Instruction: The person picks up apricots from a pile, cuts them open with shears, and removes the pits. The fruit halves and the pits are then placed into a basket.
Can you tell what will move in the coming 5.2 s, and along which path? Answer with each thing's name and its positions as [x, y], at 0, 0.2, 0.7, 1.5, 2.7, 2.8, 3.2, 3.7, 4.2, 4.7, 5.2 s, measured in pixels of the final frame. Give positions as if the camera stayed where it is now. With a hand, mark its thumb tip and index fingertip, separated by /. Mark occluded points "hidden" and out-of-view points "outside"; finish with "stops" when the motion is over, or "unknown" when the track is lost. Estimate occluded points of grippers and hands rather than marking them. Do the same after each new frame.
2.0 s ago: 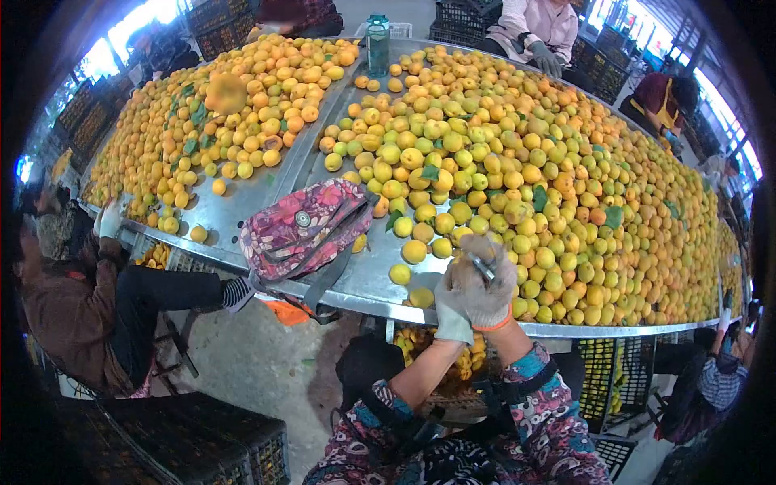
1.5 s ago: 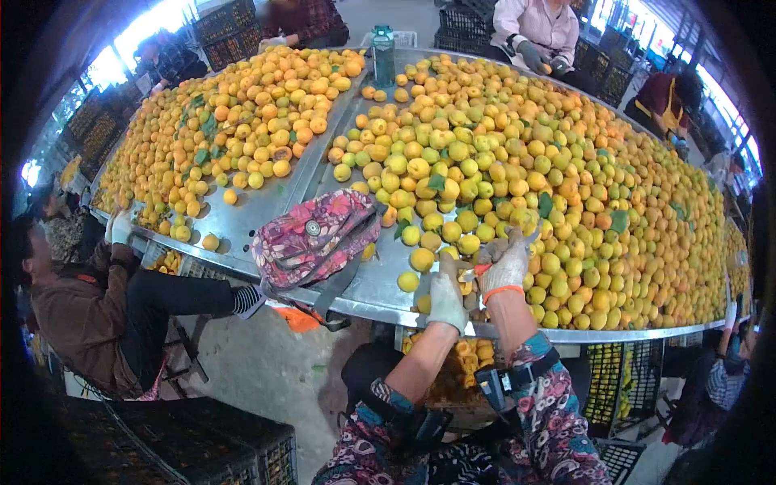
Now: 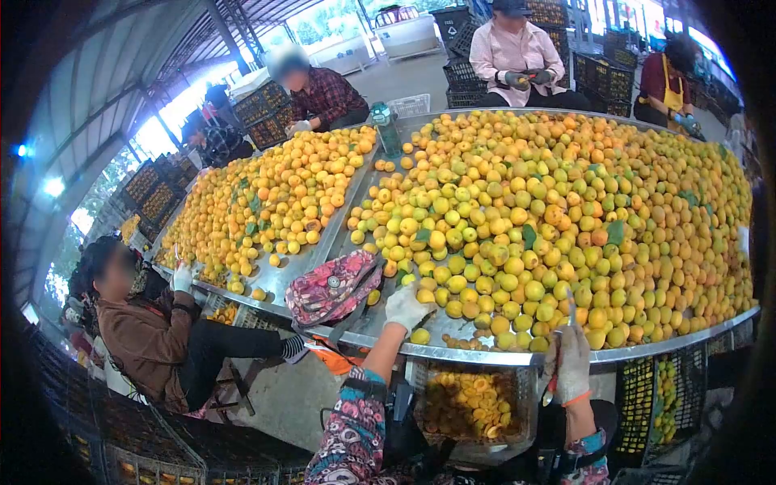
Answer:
curved knife with orange handle and scoop end: [564, 343] [535, 340] [470, 334] [459, 346] [442, 324] [442, 324] [474, 328] [517, 369] [535, 301] [509, 295] [456, 303]
yellow apricot: [424, 295] [442, 304] [437, 314] [438, 327] [444, 310] [446, 308] [448, 322] [456, 376] [470, 340] [471, 327] [463, 327]
left hand: [437, 304]/[421, 289] [446, 317]/[442, 292] [438, 334]/[436, 297] [440, 341]/[438, 311] [432, 309]/[435, 299] [432, 311]/[435, 301] [444, 325]/[451, 314] [461, 366]/[479, 360] [467, 340]/[479, 322] [472, 334]/[473, 312] [467, 331]/[466, 311]
right hand: [569, 328]/[560, 332] [531, 338]/[526, 334] [462, 345]/[464, 341] [454, 355]/[466, 351] [436, 335]/[443, 324] [437, 331]/[443, 322] [447, 340]/[463, 326] [500, 360]/[502, 351] [526, 287]/[522, 288] [493, 283]/[497, 270] [452, 288]/[449, 276]

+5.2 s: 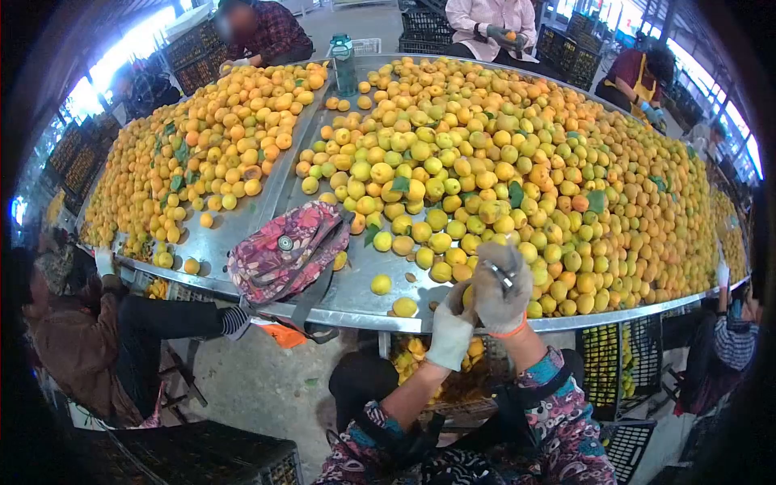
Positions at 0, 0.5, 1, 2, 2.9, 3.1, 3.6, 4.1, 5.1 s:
curved knife with orange handle and scoop end: [501, 276] [522, 246] [496, 225] [573, 324] [490, 326] [483, 324] [467, 318] [451, 295] [455, 284]
yellow apricot: [469, 297] [470, 294] [450, 276] hidden hidden hidden hidden hidden hidden
yellow apricot: [381, 284] [381, 284] [381, 284] [385, 282] [448, 301] [441, 302] [435, 296] [438, 277] [419, 275]
left hand: [476, 302]/[472, 278] [471, 293]/[473, 277] [439, 266]/[442, 259] [395, 283]/[379, 275] [459, 322]/[461, 284] [450, 323]/[452, 287] [441, 309]/[439, 279] [435, 284]/[434, 268] [421, 278]/[423, 265]
right hand: [492, 258]/[493, 243] [527, 220]/[519, 222] [504, 200]/[497, 207] [583, 307]/[570, 309] [489, 337]/[493, 327] [483, 339]/[488, 326] [462, 331]/[470, 319] [452, 313]/[457, 284] [439, 300]/[442, 286]

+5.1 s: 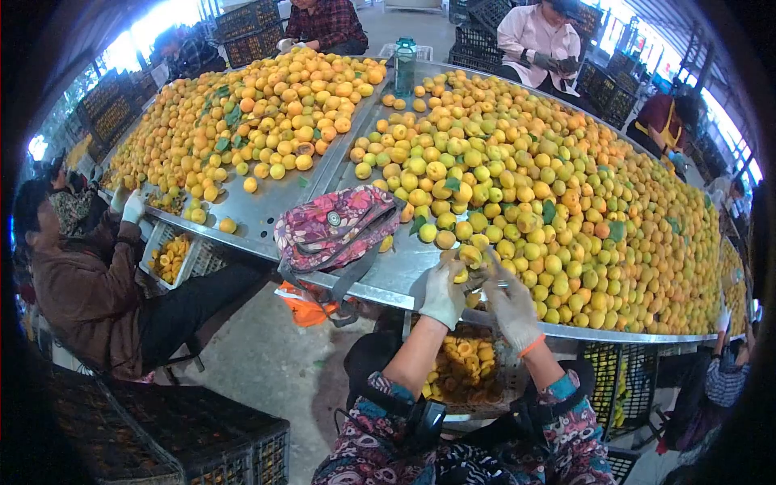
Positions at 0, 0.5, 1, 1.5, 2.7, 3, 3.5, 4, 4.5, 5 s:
curved knife with orange handle and scoop end: [500, 274] [531, 312] [592, 259] [576, 264] [545, 249] [540, 242] [528, 240] [559, 245] [533, 239] [531, 242]
yellow apricot: [467, 263] [509, 321] [507, 298] [502, 286] [492, 284] [487, 286] [475, 290] stops
left hand: [468, 267]/[470, 255] [500, 333]/[508, 319] [507, 300]/[512, 287] [505, 289]/[510, 276] [493, 281]/[495, 275] [478, 273]/[488, 273] [464, 268]/[477, 278] [464, 262]/[475, 270] stops
right hand: [485, 285]/[486, 275] [517, 313]/[512, 302] [589, 245]/[579, 236] [567, 252]/[567, 235] [549, 233]/[541, 230] [529, 230]/[529, 223] [513, 231]/[513, 221] [550, 233]/[547, 215] [522, 229]/[519, 216] [523, 233]/[520, 218]

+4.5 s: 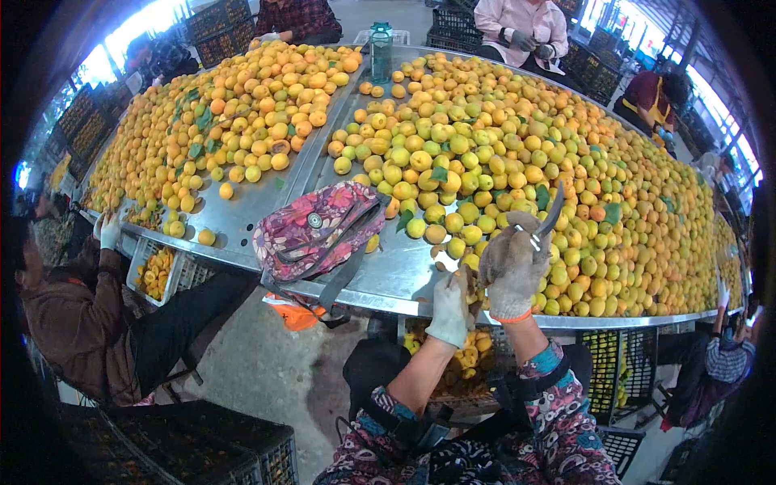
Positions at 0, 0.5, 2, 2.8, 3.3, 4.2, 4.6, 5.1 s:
curved knife with orange handle and scoop end: [535, 239] [533, 242] [553, 233] [536, 233] [539, 226] [533, 229] [522, 240] [512, 250]
yellow apricot: [472, 286] [476, 291] [465, 269] [473, 274] [476, 284] [473, 298] [477, 303] [486, 301]
left hand: [459, 267]/[468, 263] [460, 266]/[472, 266] [449, 264]/[455, 255] [468, 276]/[468, 258] [466, 274]/[468, 259] [486, 301]/[467, 267] [483, 299]/[478, 270] [495, 290]/[485, 269]
right hand: [523, 228]/[518, 212] [524, 233]/[519, 214] [544, 216]/[541, 206] [513, 227]/[520, 205] [528, 212]/[521, 204] [519, 217]/[509, 209] [527, 219]/[511, 216] [523, 221]/[511, 221]

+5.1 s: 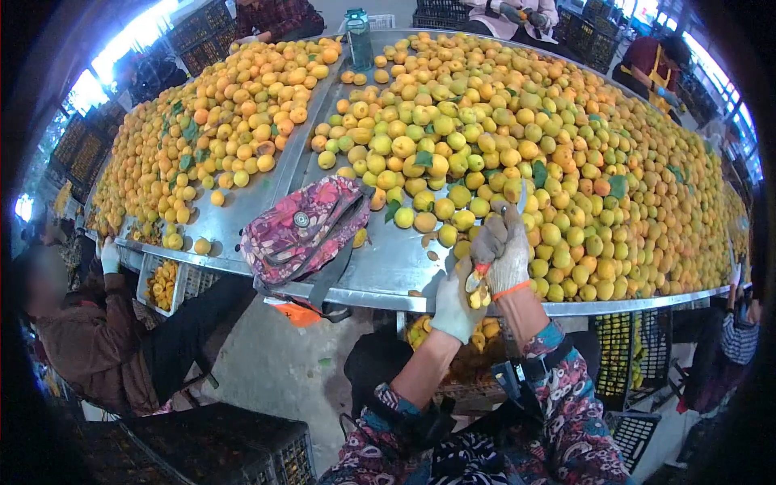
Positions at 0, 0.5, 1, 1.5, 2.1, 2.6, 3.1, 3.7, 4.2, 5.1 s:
curved knife with orange handle and scoop end: [502, 236] [575, 233] [620, 312] [634, 325] [637, 332] [632, 330] [603, 325] [564, 331] [542, 324] [507, 309]
yellow apricot: [478, 292] [470, 286] [443, 238] hidden hidden hidden hidden hidden hidden hidden
yellow apricot: hidden [485, 259] [485, 259] [485, 259] [485, 259] [499, 266] [527, 286] [516, 293] [508, 289] [493, 276]
left hand: [488, 281]/[475, 258] [465, 259]/[476, 266] [454, 240]/[436, 216] [433, 243]/[422, 232] [534, 326]/[518, 301] [539, 292]/[516, 277] [562, 312]/[556, 278] [535, 323]/[533, 286] [526, 309]/[518, 283] [490, 283]/[489, 272]
right hand: [512, 204]/[498, 205] [591, 206]/[578, 204] [635, 293]/[624, 287] [650, 306]/[642, 301] [655, 313]/[646, 308] [646, 311]/[634, 310] [600, 331]/[592, 332] [559, 346]/[565, 334] [536, 337]/[544, 328] [504, 324]/[506, 305]

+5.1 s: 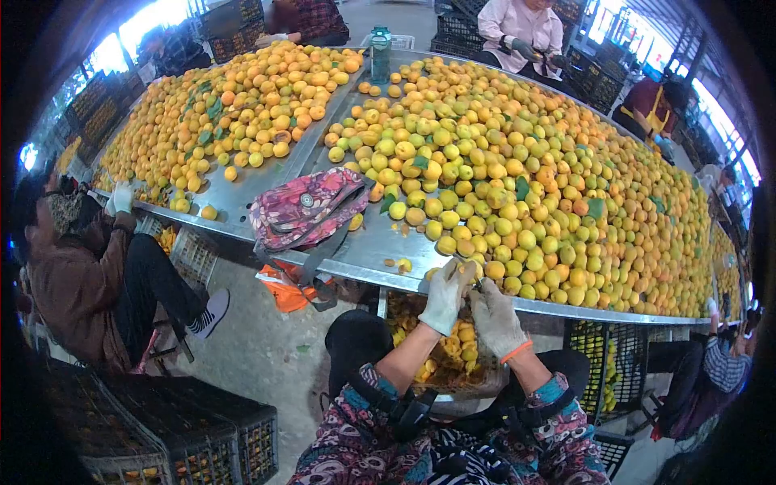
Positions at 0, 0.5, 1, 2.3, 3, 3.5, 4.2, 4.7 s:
curved knife with orange handle and scoop end: [479, 287] [534, 285] [527, 284] [621, 317] [571, 233] [549, 214] [520, 240] [514, 224]
yellow apricot: [470, 270] [458, 273] [490, 305] [530, 328] [502, 269] [483, 268] [477, 268] [464, 252]
left hand: [466, 265]/[467, 260] [454, 261]/[461, 270] [493, 290]/[499, 299] [538, 337]/[544, 320] [494, 272]/[499, 257] [480, 255]/[482, 251] [473, 259]/[479, 254] [457, 235]/[470, 243]
right hand: [476, 300]/[478, 285] [503, 295]/[514, 278] [512, 283]/[513, 278] [611, 308]/[612, 288] [553, 227]/[557, 213] [547, 204]/[535, 199] [531, 221]/[521, 219] [529, 203]/[520, 203]

